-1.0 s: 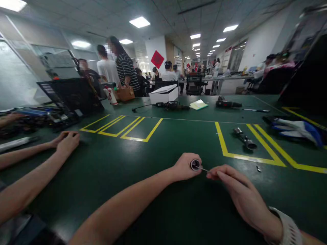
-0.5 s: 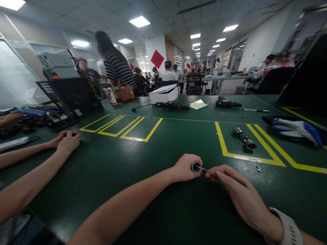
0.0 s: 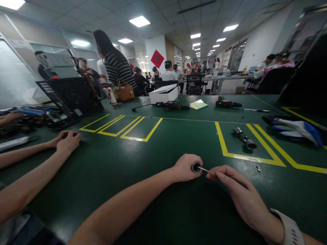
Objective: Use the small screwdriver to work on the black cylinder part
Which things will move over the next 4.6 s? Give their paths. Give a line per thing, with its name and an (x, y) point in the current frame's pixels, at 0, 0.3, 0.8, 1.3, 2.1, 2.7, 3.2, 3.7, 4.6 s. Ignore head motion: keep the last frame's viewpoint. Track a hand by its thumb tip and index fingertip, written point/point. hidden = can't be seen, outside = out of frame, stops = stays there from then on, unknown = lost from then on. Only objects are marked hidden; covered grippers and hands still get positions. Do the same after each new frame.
small purple-handled screwdriver: (209, 171) (209, 171) (209, 173) (208, 171) (208, 171) (209, 171) (209, 172) (223, 180) (219, 181)
right hand: (218, 172)/(211, 176) (217, 166)/(213, 172) (216, 174)/(209, 176) (217, 171)/(210, 174) (218, 170)/(211, 173) (218, 174)/(211, 175) (219, 170)/(213, 174) (215, 177)/(209, 178) (214, 180)/(208, 183)

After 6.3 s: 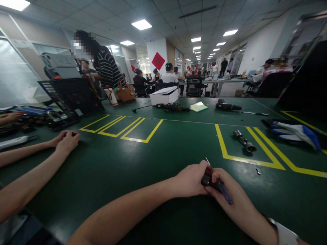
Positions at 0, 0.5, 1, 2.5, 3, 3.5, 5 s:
small purple-handled screwdriver: (219, 182) (221, 180) (269, 149) hidden (225, 141) (217, 165) (274, 176)
black cylinder part with metal rim: (206, 179) (207, 180) (254, 146) (263, 147) (263, 147) (263, 147) (258, 169)
dark cylinder part with metal rim: (238, 135) (238, 135) (238, 135) hidden hidden (200, 164) (197, 168)
left hand: (214, 197)/(213, 173) (212, 194)/(216, 177) (212, 184)/(213, 163) unknown
right hand: (211, 186)/(213, 187) (215, 184)/(216, 185) (246, 146)/(256, 146) (231, 133)/(232, 129) (219, 140)/(225, 140) (210, 172)/(211, 171) (266, 178)/(261, 172)

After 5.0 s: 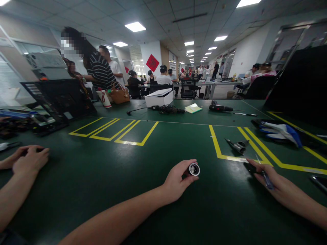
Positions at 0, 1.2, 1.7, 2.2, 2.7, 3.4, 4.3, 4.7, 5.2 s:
small purple-handled screwdriver: (264, 174) (218, 167) (212, 174) (207, 181) (206, 186) (212, 169) (207, 180) (206, 184) (205, 188)
black cylinder part with metal rim: (250, 167) (238, 143) stops
dark cylinder part with metal rim: (194, 169) (185, 165) (185, 165) (185, 166) (185, 168) (183, 166) (186, 166) stops
left hand: (195, 178)/(198, 162) (185, 172)/(186, 157) (186, 172)/(187, 157) (187, 171)/(187, 160) (186, 170)/(187, 161) (185, 169)/(185, 158) (186, 171)/(186, 159) (187, 171)/(188, 160) (186, 169)/(189, 163)
right hand: (257, 176)/(253, 170) (206, 164)/(205, 175) (203, 171)/(202, 181) (200, 180)/(192, 176) (199, 187)/(189, 178) (204, 164)/(200, 172) (199, 179)/(192, 177) (199, 184)/(190, 177) (199, 189)/(189, 180)

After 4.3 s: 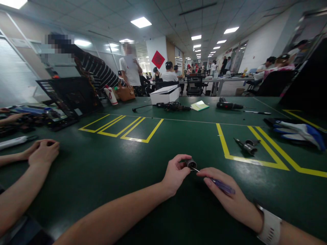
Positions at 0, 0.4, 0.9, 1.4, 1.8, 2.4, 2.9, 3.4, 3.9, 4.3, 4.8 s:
small purple-handled screwdriver: (214, 181) (213, 185) (212, 189) (212, 190) (215, 189) (215, 172) (218, 183) (217, 186) (217, 189) (214, 192) (217, 190)
left hand: (191, 170)/(192, 158) (192, 170)/(193, 159) (191, 168)/(195, 162) (192, 169)/(195, 162) (192, 169)/(194, 163) (186, 164)/(188, 155) (190, 164)/(190, 153) (193, 169)/(195, 160) (193, 169)/(196, 163) (192, 168)/(195, 162) (193, 169)/(195, 160)
right hand: (206, 179)/(198, 176) (205, 184)/(196, 176) (205, 189)/(194, 179) (205, 190)/(195, 180) (208, 188)/(199, 179) (206, 167)/(202, 172) (208, 180)/(202, 184) (209, 184)/(200, 176) (209, 189)/(200, 178) (207, 191)/(197, 179) (210, 187)/(200, 179)

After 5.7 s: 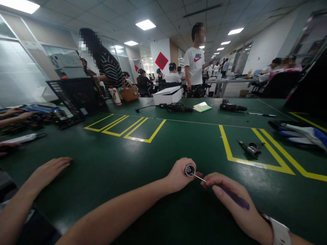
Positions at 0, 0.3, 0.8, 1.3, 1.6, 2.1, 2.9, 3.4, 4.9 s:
small purple-handled screwdriver: (221, 189) (218, 197) (223, 189) (223, 184) (223, 194) (223, 188) (220, 199) (222, 186) (222, 192)
dark cylinder part with metal rim: (190, 170) (192, 176) (193, 177) (193, 179) (194, 178) (192, 176) (194, 179) (193, 177) (193, 177)
left hand: (200, 176)/(194, 173) (199, 177)/(195, 179) (200, 180)/(196, 181) (201, 182)/(196, 182) (201, 181)/(196, 181) stops
right hand: (214, 186)/(206, 187) (211, 194)/(201, 187) (213, 184)/(206, 188) (215, 178)/(207, 185) (213, 188)/(207, 193) (213, 183)/(206, 188) (211, 194)/(204, 194) (214, 181)/(206, 187) (212, 188)/(205, 191)

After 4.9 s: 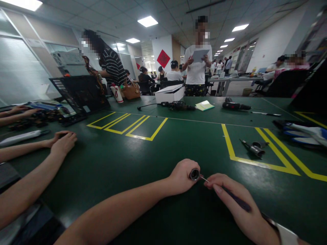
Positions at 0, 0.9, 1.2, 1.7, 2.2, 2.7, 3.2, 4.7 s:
small purple-handled screwdriver: (225, 191) (225, 190) (224, 184) (225, 187) (226, 193) (226, 186) (225, 182) (225, 185)
right hand: (215, 187)/(208, 189) (214, 185)/(207, 190) (217, 179)/(209, 184) (215, 180)/(207, 186) (215, 186)/(209, 191) (217, 180)/(208, 185) stops

